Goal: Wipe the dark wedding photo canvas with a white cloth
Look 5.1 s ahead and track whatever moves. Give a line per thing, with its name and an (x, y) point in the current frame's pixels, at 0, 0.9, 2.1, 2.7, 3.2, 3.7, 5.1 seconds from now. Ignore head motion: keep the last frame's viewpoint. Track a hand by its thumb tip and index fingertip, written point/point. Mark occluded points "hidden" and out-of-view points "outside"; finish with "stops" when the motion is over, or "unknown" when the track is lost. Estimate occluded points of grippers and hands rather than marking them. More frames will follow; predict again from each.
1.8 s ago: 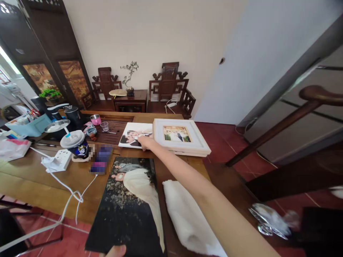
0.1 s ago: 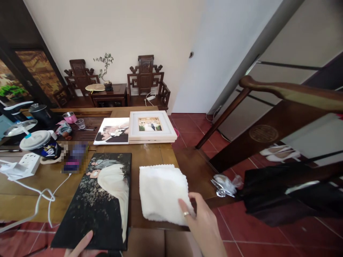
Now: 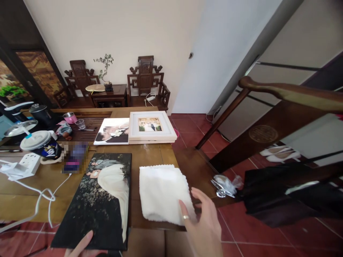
white cloth: (164, 193) (202, 194) (177, 178) (184, 182) (184, 180) (176, 179) (184, 170)
right hand: (185, 202)/(190, 197) (221, 189)/(223, 185) (175, 194)/(185, 172) (186, 195)/(197, 177) (184, 191)/(194, 176) (188, 183)/(189, 172) (181, 184)/(187, 161)

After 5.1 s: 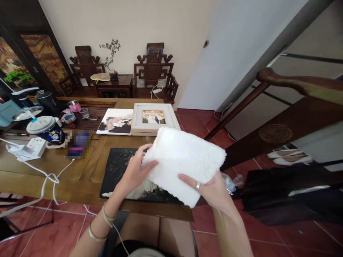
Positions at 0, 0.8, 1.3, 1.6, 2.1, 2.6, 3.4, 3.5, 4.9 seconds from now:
white cloth: (183, 163) (171, 157) (176, 161) (167, 145) (169, 183) (164, 149) (163, 152) (164, 158) (168, 170)
left hand: (157, 161)/(152, 146) (120, 172)/(120, 160) (120, 170)/(121, 158) (120, 170)/(121, 159) (120, 169)/(121, 161) (122, 167)/(121, 156) (122, 166)/(120, 153) (120, 164)/(119, 153) (120, 163)/(121, 150)
right hand: (179, 174)/(187, 154) (178, 174)/(160, 169) (195, 184)/(179, 179) (175, 159)/(157, 156) (169, 200)/(160, 205) (172, 164)/(152, 159) (172, 169)/(152, 162) (171, 174)/(152, 168) (178, 192)/(158, 189)

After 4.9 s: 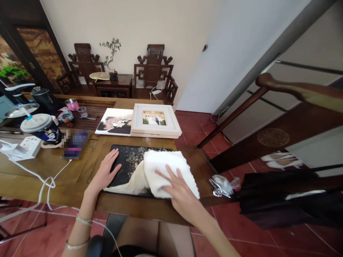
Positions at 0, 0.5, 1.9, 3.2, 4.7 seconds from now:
white cloth: (169, 173) (160, 188) (147, 152) (169, 168) (169, 187)
right hand: (180, 196)/(159, 193) (161, 207)/(151, 210) (145, 169)/(133, 163) (175, 189)/(164, 188) (173, 212)/(160, 212)

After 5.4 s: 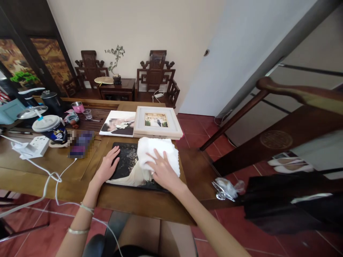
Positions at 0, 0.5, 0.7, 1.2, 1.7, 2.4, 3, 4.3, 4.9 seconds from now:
white cloth: (158, 157) (154, 160) (152, 149) (154, 169) (146, 173) (141, 153) (164, 158) (153, 149) (163, 172)
right hand: (156, 171)/(144, 166) (155, 178)/(142, 173) (149, 162)/(138, 156) (158, 189)/(144, 187) (146, 193)/(134, 189) (134, 166)/(126, 161) (155, 169)/(148, 163) (146, 154)/(142, 151) (166, 189)/(160, 193)

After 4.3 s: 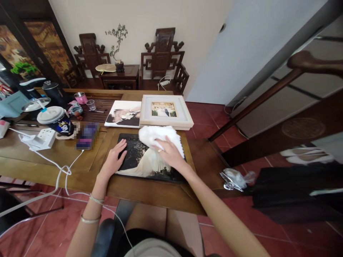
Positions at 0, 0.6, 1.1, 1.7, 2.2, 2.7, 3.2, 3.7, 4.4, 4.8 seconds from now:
white cloth: (161, 140) (173, 164) (177, 151) (176, 151) (180, 170) (175, 143) (175, 174) (175, 147) (171, 139) (160, 181)
right hand: (154, 145)/(150, 143) (177, 181)/(170, 185) (175, 164)/(169, 164) (173, 162)/(168, 163) (182, 189)/(173, 192) (172, 155)/(165, 154) (180, 194)/(170, 198) (171, 163)/(161, 161) (165, 151)/(159, 149) (162, 205)/(150, 203)

